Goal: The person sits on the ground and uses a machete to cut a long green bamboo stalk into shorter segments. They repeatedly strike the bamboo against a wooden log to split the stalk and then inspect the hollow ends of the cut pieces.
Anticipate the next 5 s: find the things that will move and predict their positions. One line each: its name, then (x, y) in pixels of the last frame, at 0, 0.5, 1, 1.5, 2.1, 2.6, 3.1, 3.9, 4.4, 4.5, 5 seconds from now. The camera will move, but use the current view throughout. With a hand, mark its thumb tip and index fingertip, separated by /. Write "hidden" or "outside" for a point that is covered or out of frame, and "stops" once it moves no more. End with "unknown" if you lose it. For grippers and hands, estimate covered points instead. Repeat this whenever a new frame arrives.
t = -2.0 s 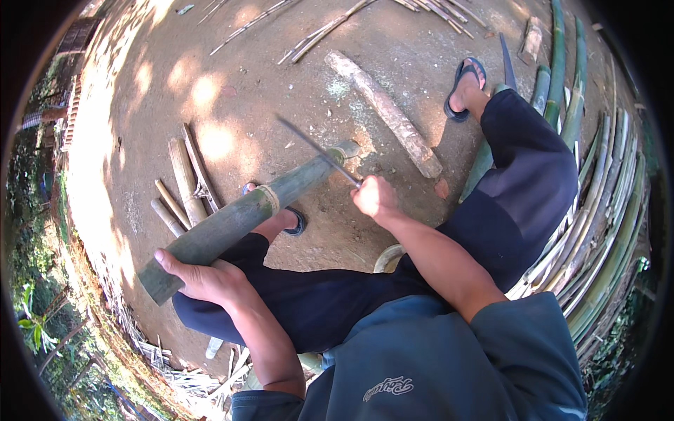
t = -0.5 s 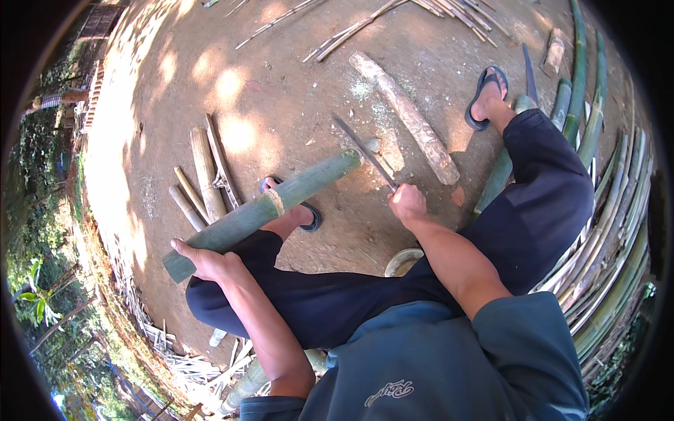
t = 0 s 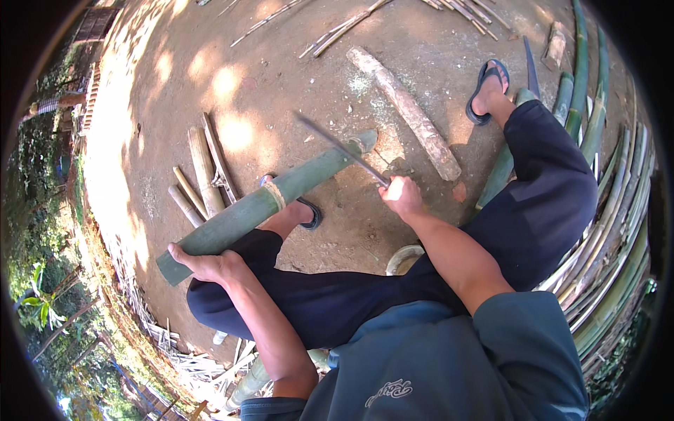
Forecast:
green bamboo segment with a clean white rim: (263, 203) (248, 215) (229, 214) (229, 221) (246, 212) (273, 196) (299, 201) (328, 226) (243, 166) (227, 148) (207, 137)
machete: (348, 154) (334, 150) (391, 150) (392, 155) (375, 140) (371, 139) (379, 133) (402, 140) (402, 141) (400, 137) (407, 148)
left hand: (169, 245)/(177, 241) (181, 245)/(181, 249) (181, 221)/(183, 236) (188, 212)/(187, 230) (187, 304)/(193, 226) (170, 295)/(192, 241) (180, 302)/(255, 286) (282, 363)/(340, 314) (123, 188)/(169, 147) (119, 158)/(164, 116) (129, 116)/(177, 77)
right hand: (384, 188)/(392, 185) (379, 180)/(388, 175) (398, 166)/(411, 165) (402, 162)/(416, 157) (402, 178)/(413, 175) (395, 179)/(405, 178) (407, 171)/(417, 171) (419, 175)/(433, 175) (415, 179)/(427, 181) (416, 179)/(429, 179) (418, 187)/(433, 184)

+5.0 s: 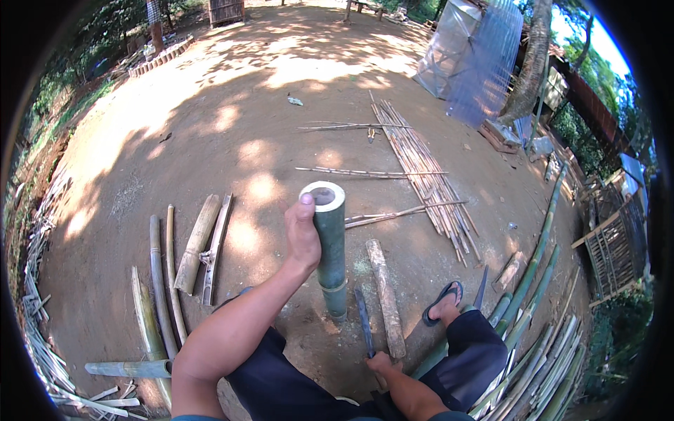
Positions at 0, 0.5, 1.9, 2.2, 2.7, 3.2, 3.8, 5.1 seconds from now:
green bamboo segment with a clean white rim: (332, 263) (339, 224) (304, 284) (328, 248) (338, 279) (327, 276) (313, 274) (320, 306)
machete: (365, 328) (366, 342) (362, 294) (360, 334) (457, 282) (487, 343) (451, 355) hidden
green bamboo segment with a rough brown rim: (434, 360) (434, 360) (434, 360) (434, 360) (434, 360) (434, 360) (434, 360) (569, 255)
left hand: (302, 194)/(330, 201) (334, 212)/(341, 212) (368, 231)/(369, 219) (339, 216)/(350, 205) (281, 192)/(298, 187) (269, 182)/(284, 171) (251, 186)/(267, 170) (348, 318)/(321, 267)
right hand: (363, 359)/(374, 360) (359, 358)/(363, 363) (352, 351)/(358, 354) (350, 353)/(353, 358) (423, 332)/(423, 336) (461, 366)/(461, 368) (430, 374)/(434, 380) (553, 260)/(555, 261)

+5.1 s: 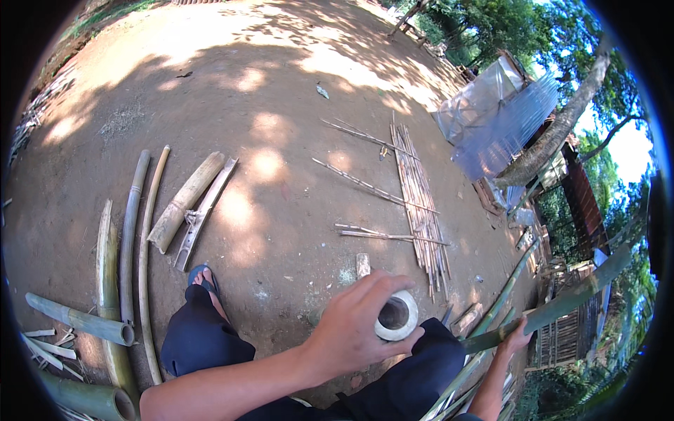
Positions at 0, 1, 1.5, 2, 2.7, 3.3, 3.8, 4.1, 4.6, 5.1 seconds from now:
green bamboo segment with a clean white rim: (395, 318) (362, 279) (447, 309) (424, 295) (418, 281) (411, 279) stops
green bamboo segment with a rough brown rim: (537, 318) (431, 292) (425, 299) (410, 301) (409, 290) (403, 289) (405, 290) stops
left hand: (417, 332)/(412, 282) (384, 290)/(355, 234) (462, 291)/(460, 233) (439, 304)/(419, 262) (434, 292)/(417, 248) (429, 289)/(409, 246) (430, 295)/(413, 252) (432, 295)/(418, 248) (425, 292)/(417, 247) (425, 292)/(417, 246)
right hand: (522, 318)/(522, 320) (409, 290)/(423, 279) (412, 306)/(422, 291) (404, 310)/(418, 288) (401, 300)/(411, 275) (392, 300)/(406, 274) (391, 301)/(405, 275) (393, 303)/(405, 278) (397, 303)/(412, 278) (397, 301)/(413, 280)

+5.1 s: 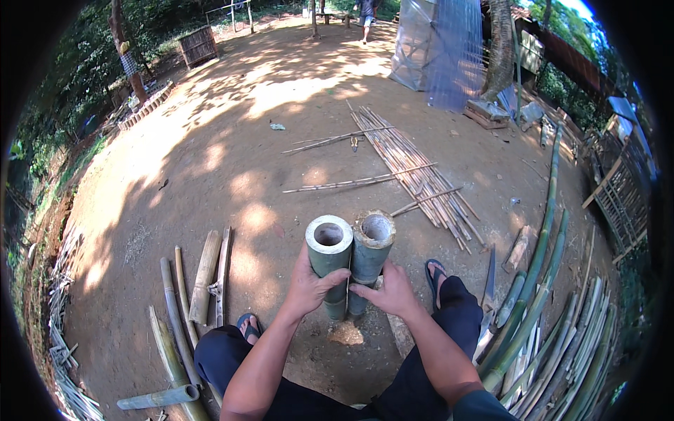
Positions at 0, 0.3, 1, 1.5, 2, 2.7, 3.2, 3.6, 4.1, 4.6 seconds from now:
green bamboo segment with a clean white rim: (333, 269) (333, 268) (333, 267) (333, 255) (332, 258) (326, 266) (326, 263) (331, 263) (328, 255) (338, 262)
green bamboo segment with a rough brown rim: (365, 269) (366, 268) (366, 268) (362, 254) (362, 262) (357, 267) (355, 265) (374, 253) (379, 251) (368, 260)
left hand: (352, 272)/(329, 232) (351, 272)/(331, 232) (353, 272)/(333, 232) (349, 241)/(329, 203) (347, 258)/(329, 220) (340, 272)/(321, 233) (339, 270)/(322, 235) (343, 267)/(325, 230) (342, 246)/(321, 213) (353, 270)/(338, 230)
right hand: (353, 288)/(370, 258) (353, 287)/(370, 257) (354, 286)/(371, 257) (354, 271)/(363, 240) (355, 282)/(365, 252) (351, 288)/(363, 255) (351, 287)/(363, 253) (365, 268)/(376, 240) (370, 266)/(382, 240) (358, 280)/(370, 251)

